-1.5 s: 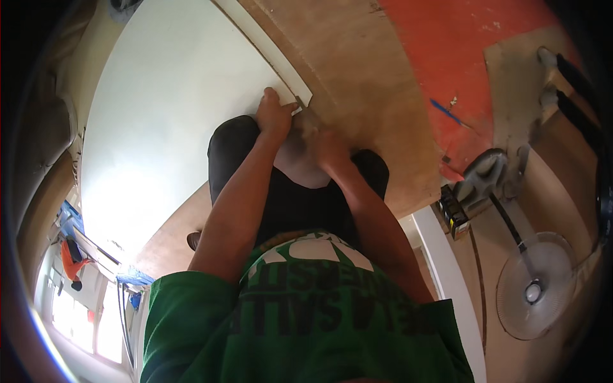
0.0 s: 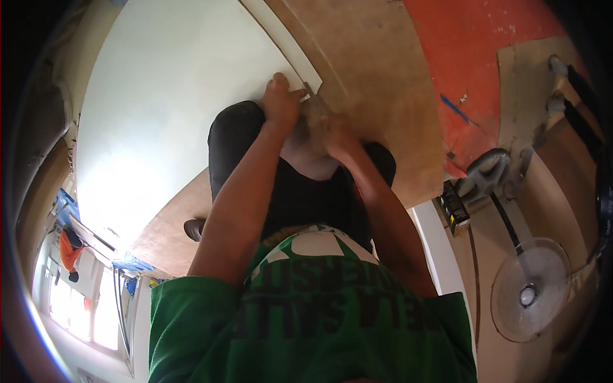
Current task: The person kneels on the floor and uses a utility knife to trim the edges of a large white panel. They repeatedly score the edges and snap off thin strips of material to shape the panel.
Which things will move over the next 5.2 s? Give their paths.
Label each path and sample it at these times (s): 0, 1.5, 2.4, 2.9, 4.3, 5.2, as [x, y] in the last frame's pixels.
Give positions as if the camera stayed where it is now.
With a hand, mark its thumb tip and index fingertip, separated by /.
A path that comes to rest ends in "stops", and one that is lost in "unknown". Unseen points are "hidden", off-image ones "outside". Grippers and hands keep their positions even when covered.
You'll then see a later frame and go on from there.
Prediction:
metal file with red and black handle: [324, 117] [376, 178] [323, 121] [318, 125] [317, 122] [367, 164]
left hand: [304, 93]/[285, 85] [299, 92]/[284, 90] [300, 93]/[281, 96] [300, 100]/[284, 101] [300, 99]/[285, 97] [299, 85]/[283, 81]
right hand: [320, 119]/[322, 127] [384, 160]/[368, 172] [322, 120]/[316, 129] [316, 131]/[318, 137] [316, 127]/[316, 134] [368, 150]/[355, 157]

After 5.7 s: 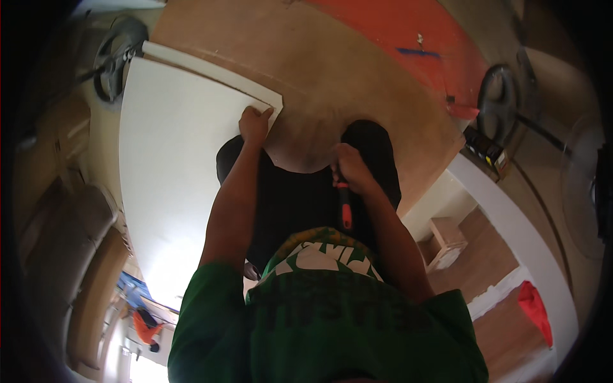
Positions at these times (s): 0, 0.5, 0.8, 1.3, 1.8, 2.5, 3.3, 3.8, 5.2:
metal file with red and black handle: [340, 168] [329, 157] [321, 152] [315, 151] [316, 148] [345, 147] [423, 120] [272, 27] [256, 129]
left hand: [273, 110]/[258, 116] [260, 119]/[245, 127] [255, 124]/[241, 131] [250, 130]/[239, 136] [254, 130]/[240, 136] [253, 114]/[246, 119] [242, 191]/[209, 187] [242, 203]/[203, 196] [263, 145]/[262, 142]
right hand: [336, 147]/[329, 154] [328, 141]/[317, 151] [318, 143]/[307, 155] [308, 148]/[309, 160] [313, 141]/[307, 156] [343, 133]/[334, 139] [400, 88]/[397, 86] [269, 32]/[268, 19] [264, 125]/[252, 127]

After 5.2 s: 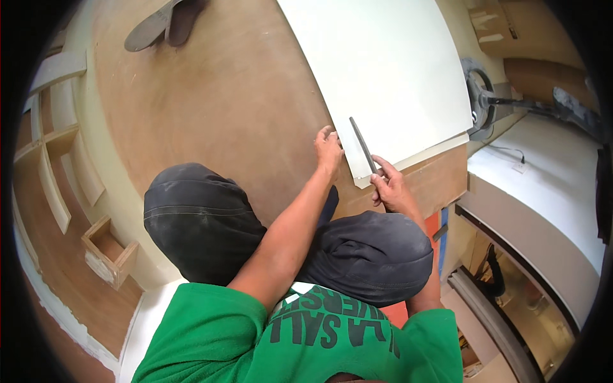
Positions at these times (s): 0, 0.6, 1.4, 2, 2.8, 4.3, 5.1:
metal file with red and black handle: [371, 163] [358, 155] [357, 156] [357, 152] [361, 159] [355, 164] [353, 168]
left hand: [334, 132]/[329, 126] [331, 128]/[336, 127] [334, 127]/[338, 130] [335, 128]/[336, 131] [327, 135]/[333, 139] [342, 145]/[340, 146] [342, 151]/[339, 150]
right hand: [373, 177]/[372, 159] [364, 171]/[360, 153] [363, 170]/[358, 151] [373, 174]/[361, 152] [369, 174]/[364, 156] [365, 184]/[359, 161] [365, 193]/[358, 168]

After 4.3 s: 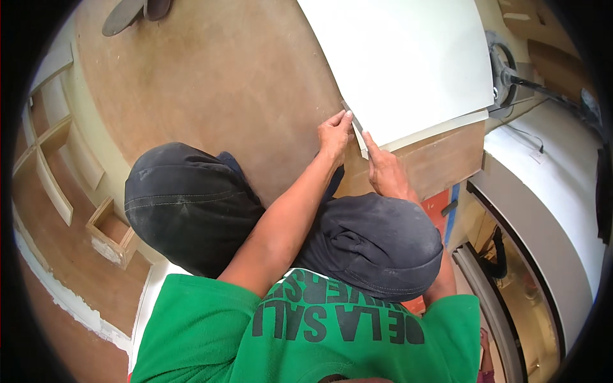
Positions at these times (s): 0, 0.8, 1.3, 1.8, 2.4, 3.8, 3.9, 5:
metal file with red and black handle: [363, 134] [361, 138] [364, 144] [366, 148] [365, 156] [361, 165] [362, 165] [363, 172]
left hand: [350, 113]/[348, 112] [350, 118]/[346, 116] [353, 124]/[348, 121] [356, 130]/[351, 128] [355, 133]/[350, 130] [354, 146]/[347, 141] [354, 146]/[347, 141] [353, 153]/[353, 150]
right hand: [374, 157]/[368, 132] [374, 166]/[367, 138] [376, 174]/[369, 145] [375, 182]/[370, 152] [367, 189]/[368, 157] [356, 198]/[365, 168] [356, 198]/[365, 167] [358, 205]/[368, 175]

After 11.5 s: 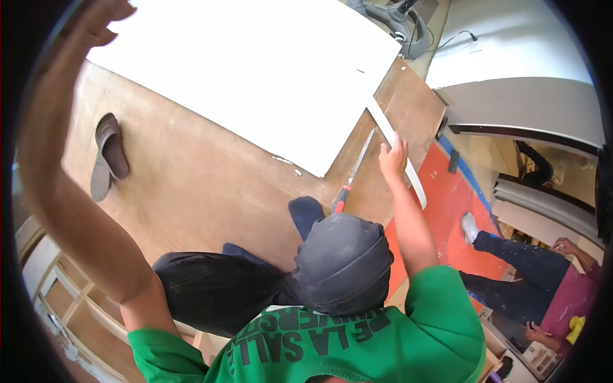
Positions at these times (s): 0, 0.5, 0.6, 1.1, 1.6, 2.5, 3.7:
long thin white laminate strip: [397, 146] [416, 151] stops
right hand: [382, 143]/[392, 137] [391, 126]/[403, 116] [385, 113]/[395, 104] [348, 121]/[360, 113] [325, 172]/[326, 171] [324, 176]/[321, 178] [382, 165]/[394, 158]

